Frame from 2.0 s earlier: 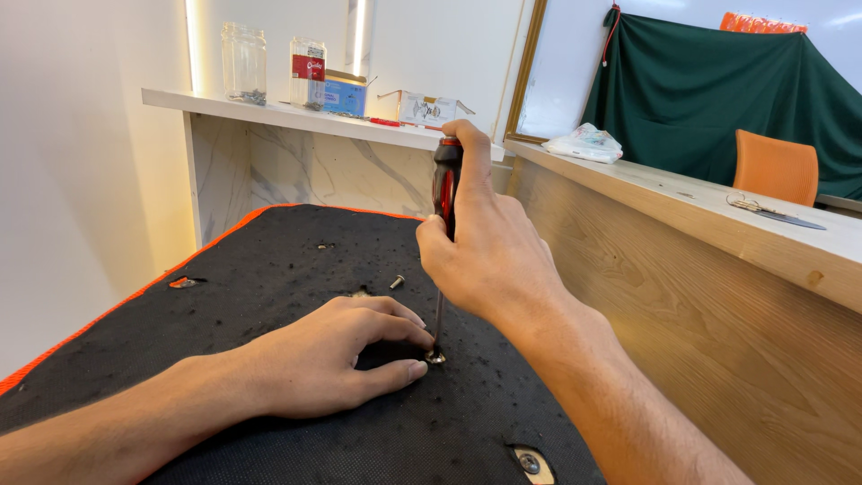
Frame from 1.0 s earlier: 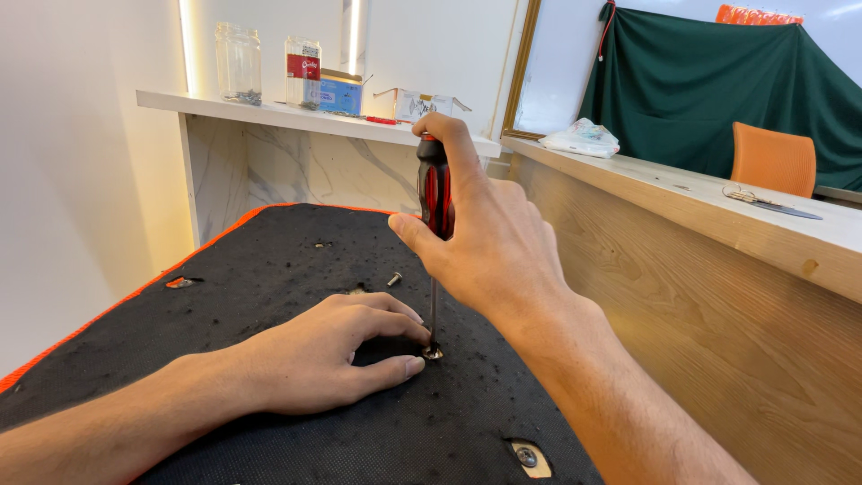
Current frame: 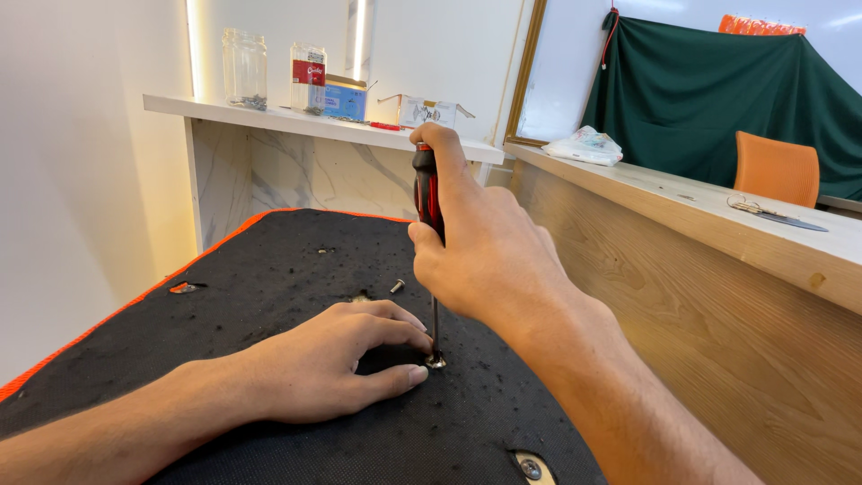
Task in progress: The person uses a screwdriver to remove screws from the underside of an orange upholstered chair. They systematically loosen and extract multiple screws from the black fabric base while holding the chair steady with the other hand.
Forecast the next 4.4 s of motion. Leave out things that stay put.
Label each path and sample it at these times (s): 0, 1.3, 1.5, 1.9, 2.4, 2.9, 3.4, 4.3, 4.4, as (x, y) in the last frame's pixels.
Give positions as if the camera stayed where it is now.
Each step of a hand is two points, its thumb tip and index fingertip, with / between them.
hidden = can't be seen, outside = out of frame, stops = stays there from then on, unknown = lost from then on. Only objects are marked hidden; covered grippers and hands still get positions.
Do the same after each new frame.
red and black screwdriver: (430, 220) (428, 224) (424, 226) (435, 226) (451, 224) (412, 224) (437, 226) stops
right hand: (415, 233)/(423, 137) (410, 241)/(419, 143) (401, 220)/(416, 135) (402, 225)/(425, 129) (434, 228)/(460, 125) (403, 247)/(398, 147) (411, 241)/(426, 138) (414, 228)/(450, 140) (413, 219)/(440, 122)

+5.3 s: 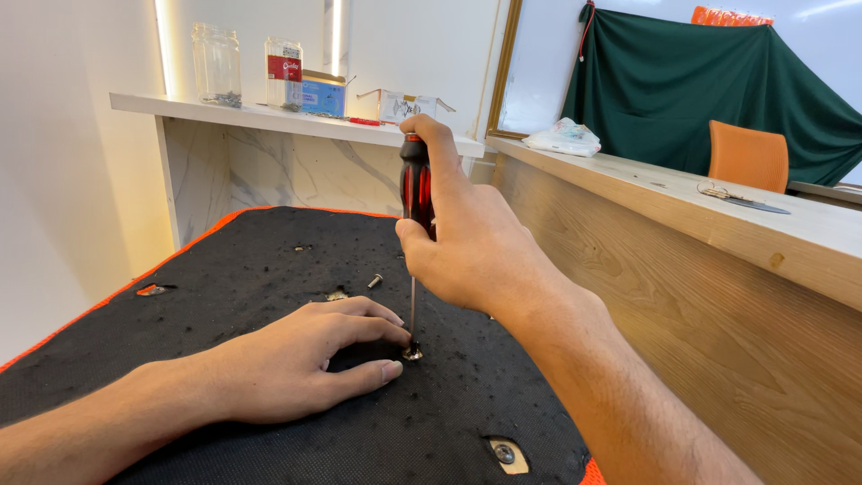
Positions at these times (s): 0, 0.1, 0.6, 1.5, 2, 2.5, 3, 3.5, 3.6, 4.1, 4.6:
red and black screwdriver: (418, 214) (417, 217) (386, 218) (417, 209) (422, 214) (409, 217) (393, 213) (389, 201) (399, 204) (419, 216) (404, 211)
left hand: (390, 374)/(403, 345) (389, 375)/(400, 344) (389, 376)/(398, 346) (389, 375)/(402, 345) (384, 374)/(393, 327) (250, 299)/(198, 255) (213, 278)/(192, 298) (186, 275)/(159, 306) (190, 276)/(157, 308) (298, 329)/(313, 272) (365, 399)/(393, 356)
right hand: (400, 232)/(415, 132) (393, 231)/(420, 134) (367, 227)/(376, 126) (408, 218)/(429, 123) (406, 217)/(433, 117) (402, 223)/(411, 127) (384, 230)/(387, 119) (372, 205)/(379, 93) (381, 217)/(391, 117) (385, 208)/(412, 111) (372, 210)/(394, 109)

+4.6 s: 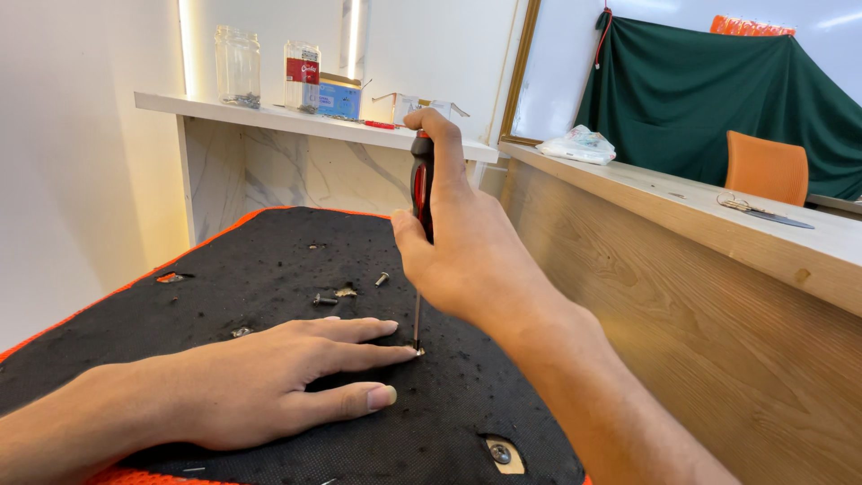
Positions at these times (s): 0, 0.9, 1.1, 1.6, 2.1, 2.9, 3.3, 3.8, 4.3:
red and black screwdriver: (422, 213) (424, 215) (435, 217) (441, 211) (388, 213) (413, 211) (433, 215) (453, 218) (428, 211)
left hand: (377, 398)/(405, 358) (379, 398)/(409, 358) (375, 395)/(392, 341) (376, 389)/(374, 330) (374, 392)/(377, 330) (373, 388)/(378, 331) stops
right hand: (390, 211)/(417, 112) (412, 234)/(425, 131) (406, 224)/(439, 122) (420, 220)/(445, 126) (368, 226)/(378, 129) (391, 218)/(418, 138) (406, 221)/(445, 134) (430, 213)/(475, 130) (416, 222)/(433, 120)

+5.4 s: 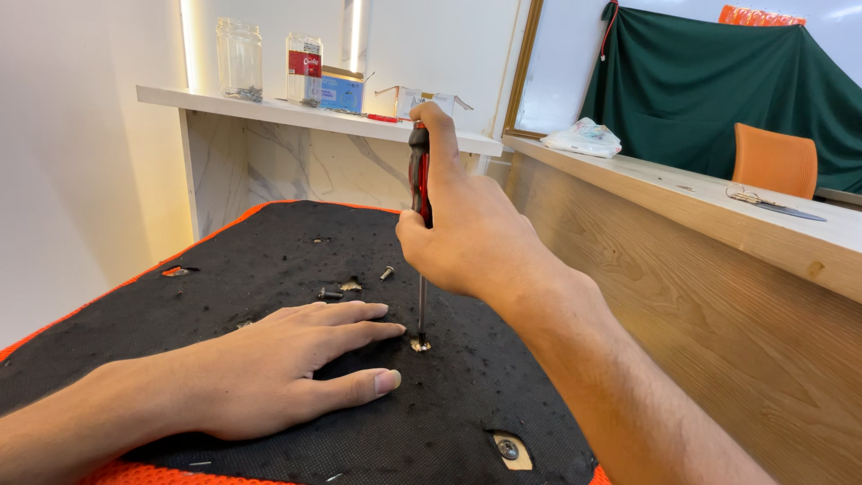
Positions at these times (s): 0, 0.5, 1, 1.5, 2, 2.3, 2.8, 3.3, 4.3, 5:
red and black screwdriver: (420, 205) (418, 202) (439, 201) (463, 206) (296, 186) (267, 187) (263, 187) (253, 189) (305, 197) (375, 235)
left hand: (380, 385)/(389, 331) (382, 384)/(392, 331) (402, 378)/(404, 342) (334, 339)/(336, 327) (232, 329)/(235, 321) (229, 330)/(239, 326) (236, 328)/(236, 327) (234, 329)/(235, 329) (260, 331)/(252, 324) (257, 335)/(271, 321)
right hand: (401, 217)/(420, 98) (393, 208)/(405, 106) (417, 203)/(445, 117) (454, 186)/(509, 140) (273, 175)/(320, 89) (236, 166)/(279, 75) (228, 164)/(272, 71) (231, 186)/(269, 71) (296, 184)/(275, 197) (390, 191)/(354, 222)

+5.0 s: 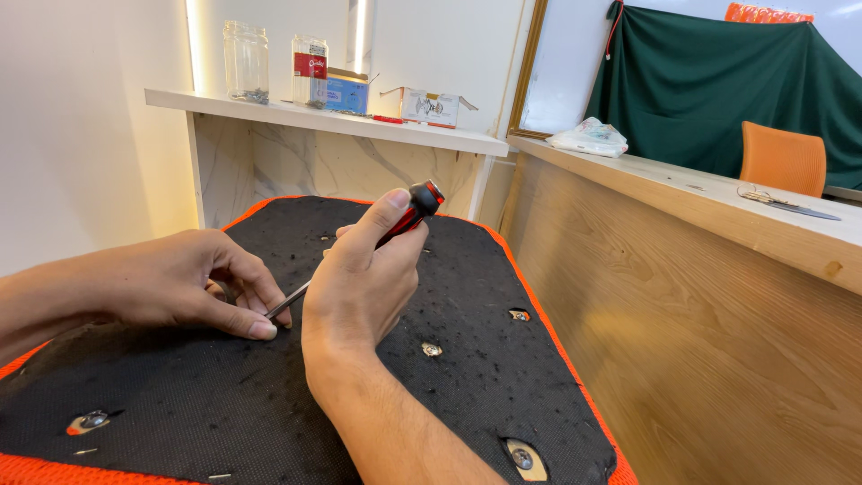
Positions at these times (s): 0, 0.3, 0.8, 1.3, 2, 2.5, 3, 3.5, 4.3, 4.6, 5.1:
red and black screwdriver: (384, 236) (349, 200) (314, 206) (290, 204) (319, 199) (303, 190) (307, 197) (305, 200) (350, 219) (362, 226) (313, 209)
left hand: (265, 336)/(279, 322) (261, 335)/(266, 328) (254, 334)/(280, 320) (262, 332)/(256, 327) (263, 334)/(261, 327) (262, 333)/(263, 327) (266, 335)/(271, 328) (269, 337)/(264, 332) (270, 334)/(279, 322) (272, 336)/(279, 326) (260, 330)/(272, 319)
right hand: (400, 192)/(362, 223) (348, 185)/(326, 177) (283, 200)/(309, 201) (257, 213)/(277, 215) (323, 189)/(291, 193) (304, 183)/(268, 193) (306, 194)/(276, 192) (296, 200)/(278, 202) (340, 202)/(311, 218) (352, 226)/(330, 220) (287, 208)/(293, 241)

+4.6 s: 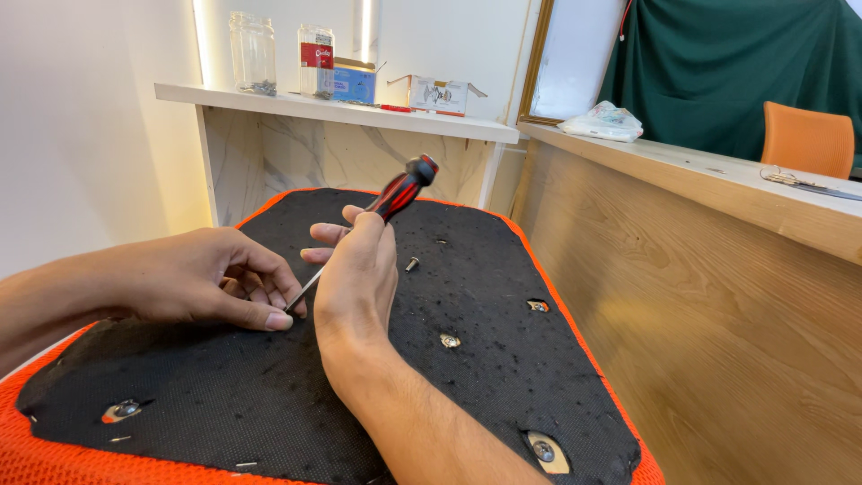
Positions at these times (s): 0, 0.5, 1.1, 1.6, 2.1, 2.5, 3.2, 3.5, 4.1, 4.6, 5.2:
red and black screwdriver: (377, 216) (329, 199) (320, 195) (320, 202) (331, 222) (315, 210) (310, 199) (301, 194) (316, 204) (314, 201) (346, 203)
left hand: (290, 327)/(295, 316) (278, 320)/(288, 310) (279, 326)/(277, 318) (266, 330)/(255, 327) (262, 334)/(285, 320) (261, 334)/(281, 323) (258, 326)/(271, 321) (280, 317)/(284, 317) (290, 316)/(289, 318) (289, 321)/(286, 322) (286, 325)/(294, 318)
right hand: (368, 216)/(344, 211) (303, 198)/(309, 232) (292, 192)/(294, 231) (297, 208)/(299, 205) (306, 218)/(306, 233) (291, 210)/(285, 222) (291, 195)/(276, 214) (281, 190)/(272, 193) (287, 206)/(301, 218) (282, 202)/(289, 213) (332, 199)/(316, 210)

